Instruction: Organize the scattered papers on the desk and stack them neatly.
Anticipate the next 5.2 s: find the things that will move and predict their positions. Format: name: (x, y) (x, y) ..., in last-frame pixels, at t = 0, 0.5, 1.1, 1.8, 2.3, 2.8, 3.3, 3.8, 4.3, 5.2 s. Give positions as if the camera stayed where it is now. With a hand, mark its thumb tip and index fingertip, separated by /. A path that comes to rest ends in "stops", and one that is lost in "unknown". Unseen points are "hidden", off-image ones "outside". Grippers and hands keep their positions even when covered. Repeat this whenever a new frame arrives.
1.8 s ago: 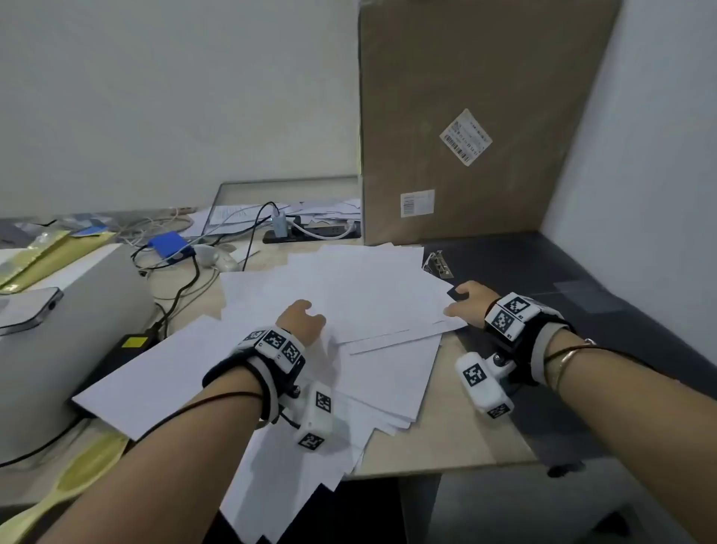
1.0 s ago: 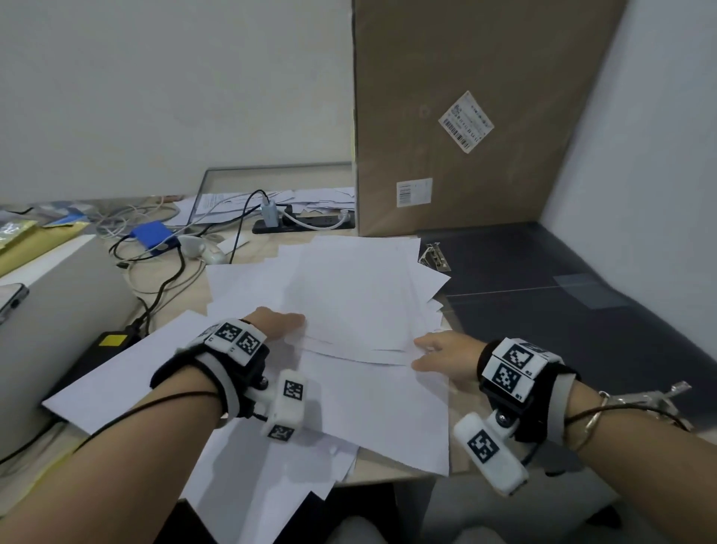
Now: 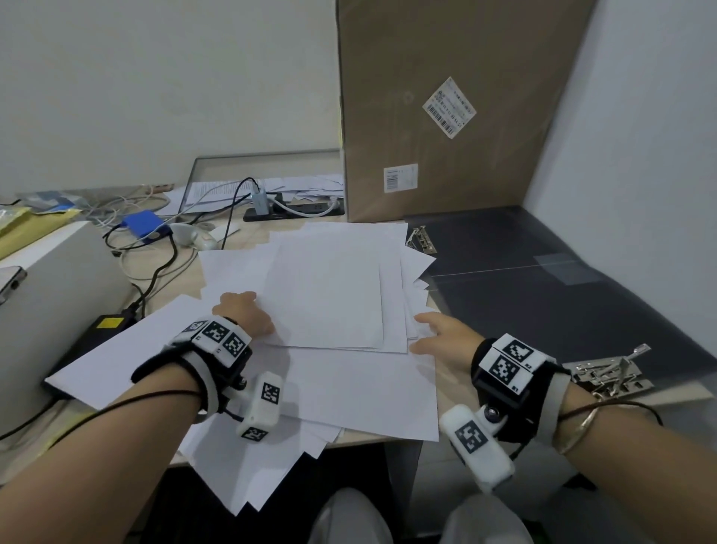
stack of white paper sheets: (334, 292) (341, 290) (379, 293) (369, 320) (361, 317) (353, 311) (325, 317) (314, 321) (294, 315) (308, 345)
left hand: (266, 327)/(251, 301) (300, 311)/(281, 292) (254, 352)/(219, 322) (231, 291)/(227, 282) (263, 248)/(251, 269) (256, 298)/(245, 308) (272, 306)/(244, 311) (268, 323)/(273, 316) (239, 317)/(240, 312) (236, 333)/(231, 330)
right hand: (409, 346)/(414, 316) (392, 315)/(400, 315) (443, 311)/(442, 295) (436, 327)/(432, 309) (435, 321)/(426, 308) (430, 320)/(425, 306) (385, 333)/(391, 304) (385, 339)/(374, 318) (374, 298)/(393, 276) (425, 354)/(428, 353)

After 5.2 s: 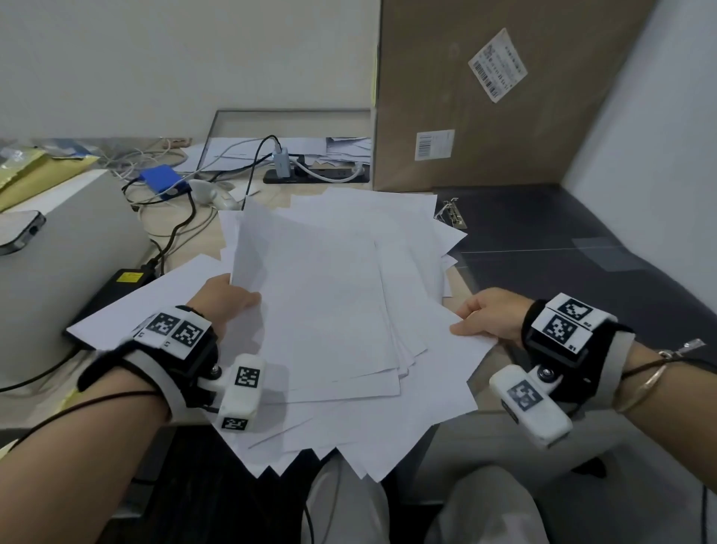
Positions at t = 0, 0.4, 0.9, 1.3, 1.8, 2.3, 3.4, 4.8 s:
stack of white paper sheets: (330, 314) (345, 322) (359, 312) (387, 230) (365, 177) (355, 176) (389, 261) (378, 295)
left hand: (257, 297)/(252, 294) (276, 309)/(273, 305) (316, 289)/(306, 293) (317, 244)/(312, 242) (318, 193)/(286, 158) (313, 210)/(307, 188) (255, 290)/(235, 274) (237, 263)/(221, 277)
right hand: (453, 332)/(457, 332) (444, 329)/(448, 341) (428, 324)/(423, 305) (454, 282)/(447, 257) (407, 216)/(425, 191) (394, 224)/(413, 196) (447, 282)/(448, 271) (450, 305)/(447, 285)

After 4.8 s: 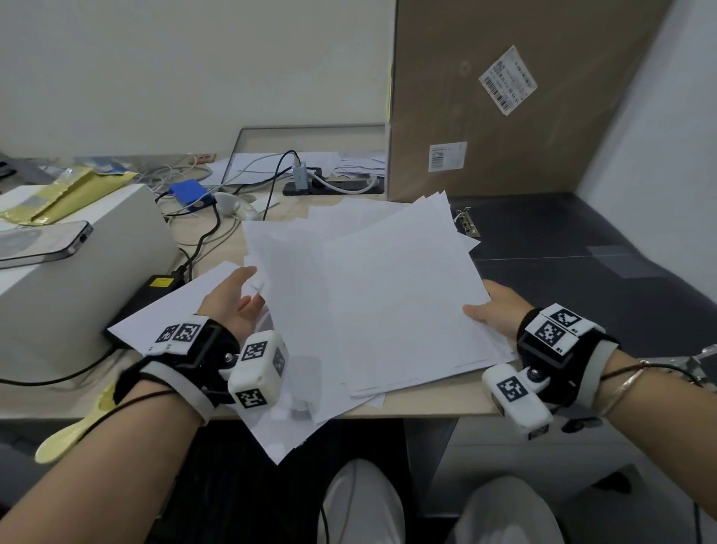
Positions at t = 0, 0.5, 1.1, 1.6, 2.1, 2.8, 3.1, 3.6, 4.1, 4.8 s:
stack of white paper sheets: (392, 301) (387, 300) (426, 299) (425, 280) (352, 298) (355, 272) (356, 271) (374, 267) (398, 265) (372, 285)
left hand: (260, 269)/(244, 283) (303, 319)/(305, 306) (261, 278)/(256, 267) (293, 303)/(283, 295) (321, 305)/(304, 313) (295, 303)/(297, 298) (301, 305)/(302, 294) (291, 309)/(292, 304) (287, 309)/(278, 309) (335, 311)/(331, 297)
right hand: (463, 310)/(460, 291) (467, 314)/(464, 300) (489, 318)/(486, 302) (486, 294)/(482, 274) (406, 299)/(410, 285) (455, 287)/(464, 288) (445, 293)/(461, 282) (507, 285)/(509, 272) (528, 267)/(536, 251) (426, 303)/(441, 281)

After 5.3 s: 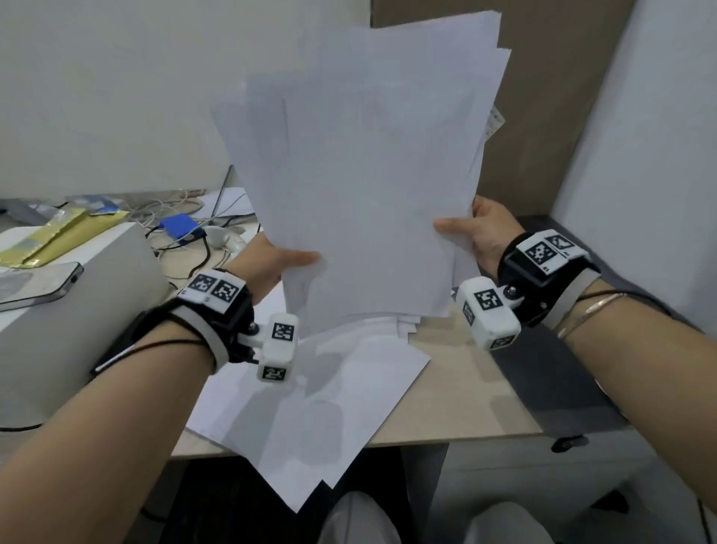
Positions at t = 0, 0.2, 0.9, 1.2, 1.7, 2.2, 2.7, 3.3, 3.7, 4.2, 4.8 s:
stack of white paper sheets: (370, 185) (370, 215) (368, 219) (370, 207) (367, 225) (443, 262) (416, 301) (411, 318) (411, 317) (426, 294) (429, 279)
left hand: (322, 261)/(322, 233) (326, 244)/(330, 229) (331, 241)/(330, 226) (334, 229)/(331, 219) (335, 271)/(329, 265) (289, 342)/(264, 327) (329, 322)/(313, 295) (304, 333)/(264, 315) (316, 348)/(305, 343) (262, 313)/(257, 307) (269, 270)/(268, 277)
right hand: (426, 222)/(432, 206) (406, 231)/(412, 226) (412, 232)/(409, 220) (404, 235)/(409, 223) (402, 284)/(407, 277) (478, 303)/(483, 296) (467, 329)/(466, 317) (454, 346)/(453, 334) (454, 346)/(453, 333) (465, 328)/(462, 315) (467, 309)/(461, 298)

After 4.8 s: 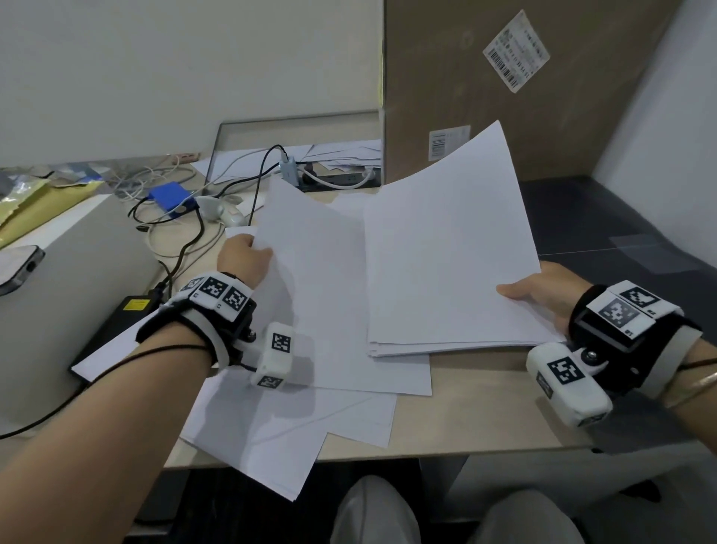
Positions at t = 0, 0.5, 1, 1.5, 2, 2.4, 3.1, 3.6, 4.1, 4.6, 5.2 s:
stack of white paper sheets: (454, 258) (441, 263) (402, 286) (407, 192) (416, 190) (408, 208) (416, 221) (467, 217) (448, 256) (455, 265) (451, 267)
left hand: (267, 249)/(266, 257) (354, 291)/(320, 281) (367, 290)/(364, 286) (350, 236)/(338, 194) (374, 237)/(364, 223) (368, 260)/(359, 244) (370, 262)/(361, 260) (287, 297)/(270, 282) (288, 288)/(268, 272) (332, 261)/(296, 260) (341, 271)/(328, 283)
right hand: (498, 293)/(491, 281) (487, 295)/(478, 283) (443, 313)/(444, 300) (476, 245)/(490, 208) (461, 260)/(464, 231) (461, 268)/(465, 241) (456, 290)/(443, 278) (508, 280)/(511, 273) (493, 301)/(497, 295) (501, 300)/(509, 299) (496, 304)/(502, 300)

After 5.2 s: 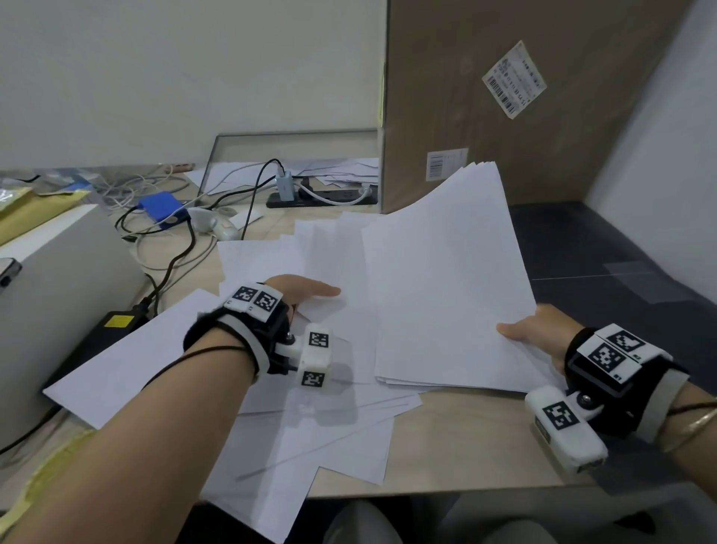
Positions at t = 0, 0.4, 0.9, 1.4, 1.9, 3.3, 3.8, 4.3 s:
stack of white paper sheets: (448, 289) (445, 297) (396, 328) (434, 195) (431, 209) (425, 217) (438, 280) (446, 301)
loose white paper sheets: (291, 267) (291, 267) (291, 267) (291, 267) (291, 267) (291, 267) (291, 319) (315, 314)
left hand: (337, 291)/(323, 304) (317, 352)/(320, 338) (342, 351)/(338, 337) (334, 268)/(338, 233) (375, 217)/(361, 182) (381, 256)/(370, 254) (258, 345)/(216, 332) (296, 310)/(268, 275)
right hand: (494, 330)/(499, 325) (501, 340)/(492, 330) (448, 367)/(455, 342) (494, 242)/(486, 219) (484, 233)/(482, 204) (469, 291)/(468, 282) (492, 331)/(489, 315) (494, 347)/(493, 336)

